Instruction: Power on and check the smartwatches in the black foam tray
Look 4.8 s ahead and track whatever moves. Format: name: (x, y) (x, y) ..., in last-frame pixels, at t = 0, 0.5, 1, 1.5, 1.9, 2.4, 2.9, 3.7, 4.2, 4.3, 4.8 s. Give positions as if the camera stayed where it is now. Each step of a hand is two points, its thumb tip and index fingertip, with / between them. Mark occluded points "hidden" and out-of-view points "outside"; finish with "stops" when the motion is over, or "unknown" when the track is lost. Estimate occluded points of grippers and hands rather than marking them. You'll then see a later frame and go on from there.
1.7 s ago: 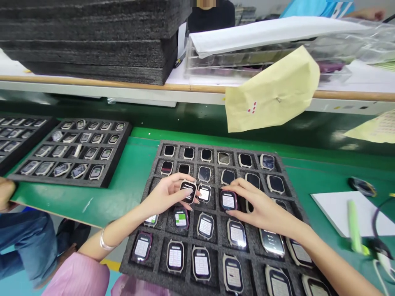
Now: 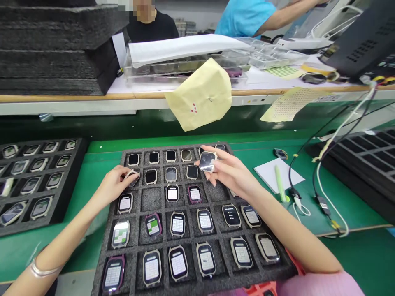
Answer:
silver smartwatch: (207, 161) (190, 171) (184, 175) (183, 180) (183, 179) (183, 181) (186, 179) (184, 174) (187, 174) (187, 174) (197, 185)
silver smartwatch: (133, 179) (149, 169) (153, 174) (154, 180) (155, 181) (153, 181) (152, 182) (161, 175) (163, 177) (163, 177) (158, 181)
left hand: (141, 174)/(135, 178) (159, 169)/(158, 156) (164, 177)/(162, 157) (163, 182)/(167, 164) (164, 185)/(167, 172) (162, 184)/(166, 171) (162, 185)/(167, 167) (162, 176)/(167, 164) (165, 183)/(170, 167) (166, 183)/(171, 167) (163, 181)/(166, 169)
right hand: (213, 161)/(203, 147) (195, 165)/(181, 157) (192, 173)/(178, 161) (190, 181)/(178, 168) (190, 180)/(179, 169) (189, 184)/(178, 171) (195, 181)/(184, 167) (189, 172)/(179, 162) (191, 175)/(182, 162) (189, 176)/(181, 163) (202, 197)/(191, 175)

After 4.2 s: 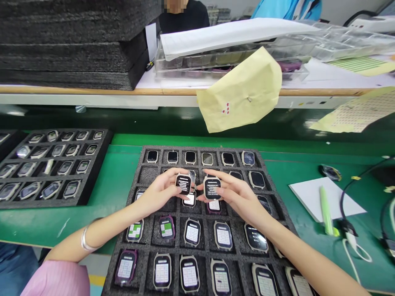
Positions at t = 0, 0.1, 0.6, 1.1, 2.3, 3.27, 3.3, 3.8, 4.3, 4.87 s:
silver smartwatch: (212, 187) (213, 188) (225, 205) (244, 205) (248, 208) stops
silver smartwatch: (183, 184) (183, 185) (177, 188) (173, 189) hidden (148, 176) stops
silver smartwatch: (264, 203) (264, 203) (264, 203) (264, 203) (275, 192) (226, 184) (225, 185) (222, 188) (230, 186) (231, 186)
silver smartwatch: hidden hidden hidden hidden (170, 176) (183, 177) (183, 178) (185, 181) (183, 183) (182, 180)
left hand: (184, 190)/(191, 173) (185, 191)/(191, 174) (183, 189)/(186, 175) (179, 186)/(182, 177) (172, 173)/(168, 175) (194, 182)/(195, 167) (194, 184)/(195, 168) (189, 187)/(193, 165) (188, 188)/(195, 171) (187, 186)/(193, 171)
right hand: (214, 187)/(204, 169) (212, 187)/(204, 170) (225, 215)/(214, 185) (247, 211)/(240, 188) (269, 185)/(264, 185) (233, 178)/(216, 168) (232, 180)/(215, 170) (228, 185)/(216, 174) (236, 184)/(223, 171) (238, 184)/(224, 172)

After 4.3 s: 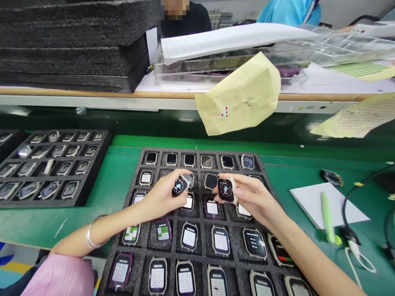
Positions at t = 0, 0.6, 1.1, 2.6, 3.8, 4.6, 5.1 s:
silver smartwatch: (226, 190) (228, 190) (225, 191) (220, 194) (267, 211) (278, 236) (278, 236)
silver smartwatch: (180, 186) (179, 183) (178, 181) (189, 188) (181, 184) (167, 184) (165, 182)
silver smartwatch: (257, 180) (257, 180) (257, 180) (257, 180) (257, 180) (265, 199) (284, 205)
left hand: (185, 191)/(192, 174) (184, 189)/(191, 174) (183, 186)/(190, 171) (190, 193)/(197, 176) (186, 183)/(188, 172) (168, 191)/(175, 176) (196, 188)/(192, 182)
right hand: (233, 188)/(220, 175) (234, 188)/(221, 175) (232, 188)/(220, 174) (217, 194)/(210, 177) (268, 214)/(258, 198) (257, 192)/(253, 188) (272, 195)/(262, 190)

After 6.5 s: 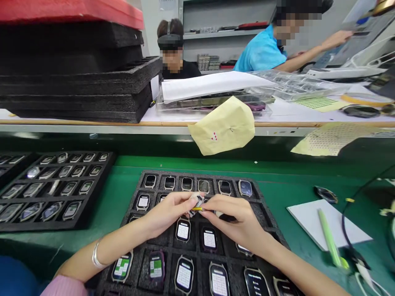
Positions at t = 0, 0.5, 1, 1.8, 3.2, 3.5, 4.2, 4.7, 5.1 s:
silver smartwatch: (226, 215) (226, 209) (225, 216) (201, 198) (203, 203) (203, 203) (204, 204) (204, 198) (203, 198)
silver smartwatch: (196, 204) (201, 216) (201, 224) (179, 196) (178, 200) (180, 198) (179, 199) (179, 195) (180, 193)
left hand: (200, 199)/(209, 197) (202, 207)/(217, 217) (204, 218)/(213, 224) (192, 201)/(190, 188) (186, 208)/(190, 193) (188, 206)/(190, 190) (187, 204)/(190, 188) (182, 191)/(186, 185) (180, 198)/(185, 182)
right hand: (206, 211)/(200, 212) (203, 211)/(210, 207) (201, 223)/(205, 214) (206, 190)/(195, 181) (208, 202)/(197, 188) (208, 203)/(197, 189) (208, 202)/(197, 190) (207, 192)/(196, 184) (206, 195)/(197, 183)

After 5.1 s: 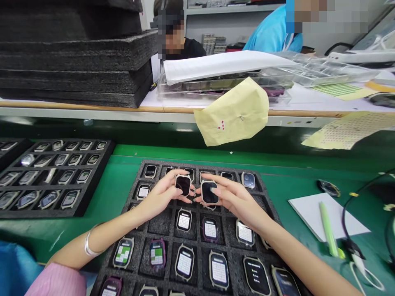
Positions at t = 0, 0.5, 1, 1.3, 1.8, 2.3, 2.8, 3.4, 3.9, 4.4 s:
silver smartwatch: (209, 192) (206, 192) (209, 200) (206, 200) (208, 203) (209, 203) (212, 200) (209, 195) (213, 191) (214, 193)
silver smartwatch: (183, 185) (178, 187) (180, 192) (180, 193) (181, 194) (180, 194) (178, 191) (181, 190) (184, 190) (186, 191)
left hand: (183, 190)/(189, 173) (189, 193)/(188, 178) (188, 200)/(192, 184) (187, 202)/(193, 186) (186, 203)/(193, 188) (185, 202)/(192, 186) (185, 199)/(191, 183) (190, 199)/(191, 179) (186, 193)/(192, 175) (189, 198)/(194, 179)
right hand: (211, 188)/(201, 174) (211, 193)/(200, 171) (210, 202)/(201, 186) (207, 203)/(198, 186) (209, 208)/(200, 190) (210, 212)/(203, 192) (213, 206)/(207, 188) (213, 191)/(201, 178) (215, 188)/(205, 174) (212, 193)/(206, 176)

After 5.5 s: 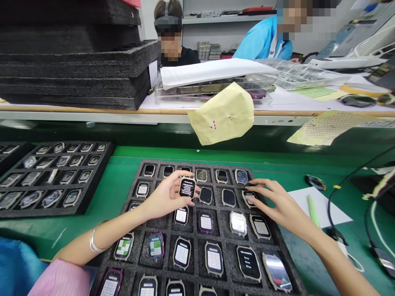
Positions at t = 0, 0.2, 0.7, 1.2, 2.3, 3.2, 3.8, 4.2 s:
silver smartwatch: (229, 197) (229, 198) (230, 197) (242, 185) (210, 172) (213, 182) (211, 187) (213, 192)
silver smartwatch: (206, 195) (206, 195) (206, 195) (206, 194) (185, 171) (184, 181) (184, 185) (185, 190)
left hand: (195, 201)/(194, 176) (197, 194)/(196, 177) (193, 195)/(194, 176) (209, 198)/(202, 191) (197, 174)/(196, 164) (192, 187)/(196, 168) (192, 190)/(197, 173) (190, 192)/(191, 178)
right hand: (248, 198)/(244, 190) (232, 199)/(226, 195) (226, 198)/(224, 191) (235, 176)/(237, 176) (216, 171)/(207, 156) (219, 184)/(206, 168) (217, 187)/(204, 172) (221, 198)/(203, 179)

